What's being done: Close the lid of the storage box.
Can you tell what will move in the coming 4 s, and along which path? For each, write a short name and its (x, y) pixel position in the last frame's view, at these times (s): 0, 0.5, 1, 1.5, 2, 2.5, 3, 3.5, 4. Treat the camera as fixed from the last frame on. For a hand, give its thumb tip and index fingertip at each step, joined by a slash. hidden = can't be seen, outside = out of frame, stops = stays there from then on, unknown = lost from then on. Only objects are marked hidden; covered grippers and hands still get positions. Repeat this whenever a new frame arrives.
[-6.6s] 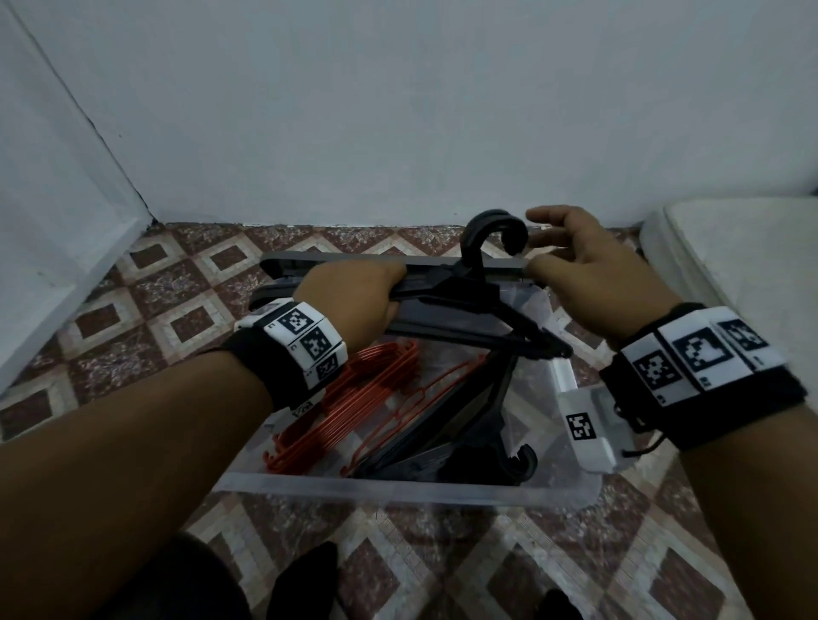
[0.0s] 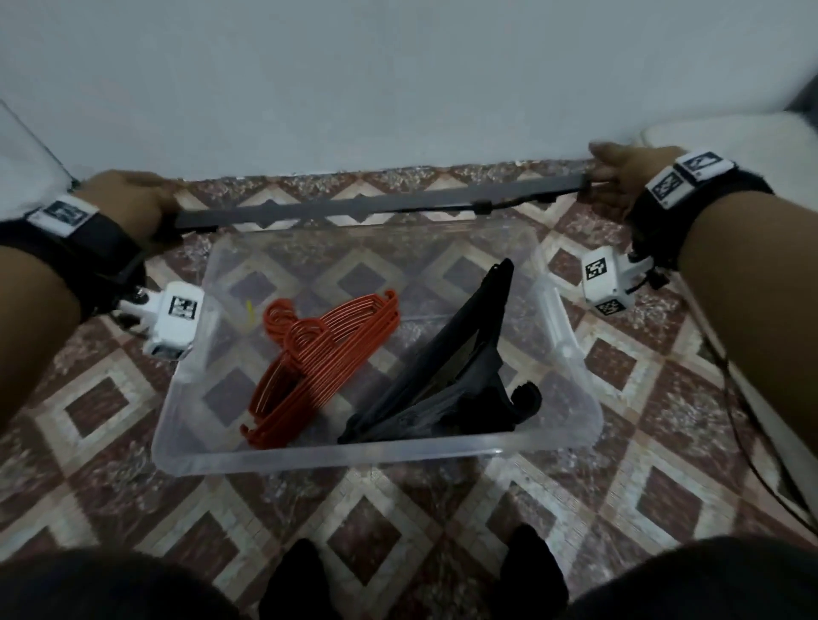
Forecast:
gray storage box lid: (381, 205) (362, 292) (346, 307) (377, 289) (377, 336) (403, 303) stops
clear plastic storage box: (377, 345) (377, 345) (377, 345) (377, 345) (382, 463) (409, 424) stops
right hand: (590, 144)/(590, 168) (589, 294)/(593, 314) (537, 342)/(551, 297) (560, 325)/(593, 326) (555, 358)/(579, 352) (573, 315)/(588, 314) (561, 305)/(589, 303) (575, 306)/(578, 300) (566, 300)/(575, 297)

